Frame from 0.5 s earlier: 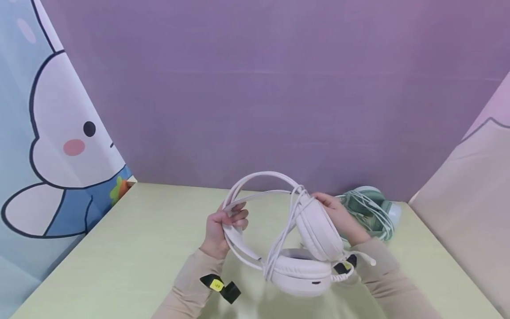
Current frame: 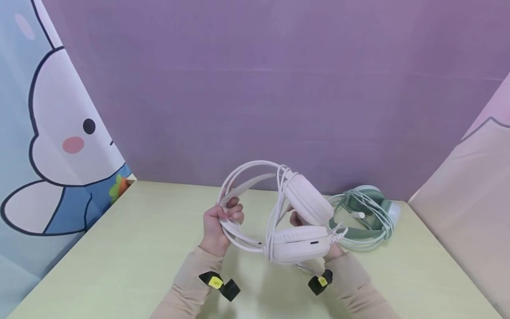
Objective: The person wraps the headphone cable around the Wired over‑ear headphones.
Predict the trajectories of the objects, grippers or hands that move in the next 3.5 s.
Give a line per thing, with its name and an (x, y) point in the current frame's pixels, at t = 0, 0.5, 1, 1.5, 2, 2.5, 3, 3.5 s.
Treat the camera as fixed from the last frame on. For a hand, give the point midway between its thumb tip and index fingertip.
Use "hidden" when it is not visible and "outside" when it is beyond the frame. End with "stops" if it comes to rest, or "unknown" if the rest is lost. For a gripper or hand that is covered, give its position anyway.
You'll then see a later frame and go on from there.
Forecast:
white wired over-ear headphones: (276, 217) (271, 201) (266, 198) (266, 197) (268, 198) (268, 198) (273, 203) (276, 206)
left hand: (228, 202) (224, 202) (220, 201) (218, 205) (218, 200) (218, 199) (225, 198) (228, 199)

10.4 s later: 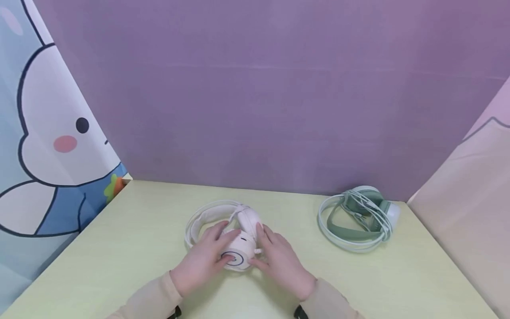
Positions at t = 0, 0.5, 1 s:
white wired over-ear headphones: (228, 234) (200, 213) (187, 201)
left hand: (234, 245) (206, 217) (191, 203)
right hand: (252, 242) (226, 218) (225, 222)

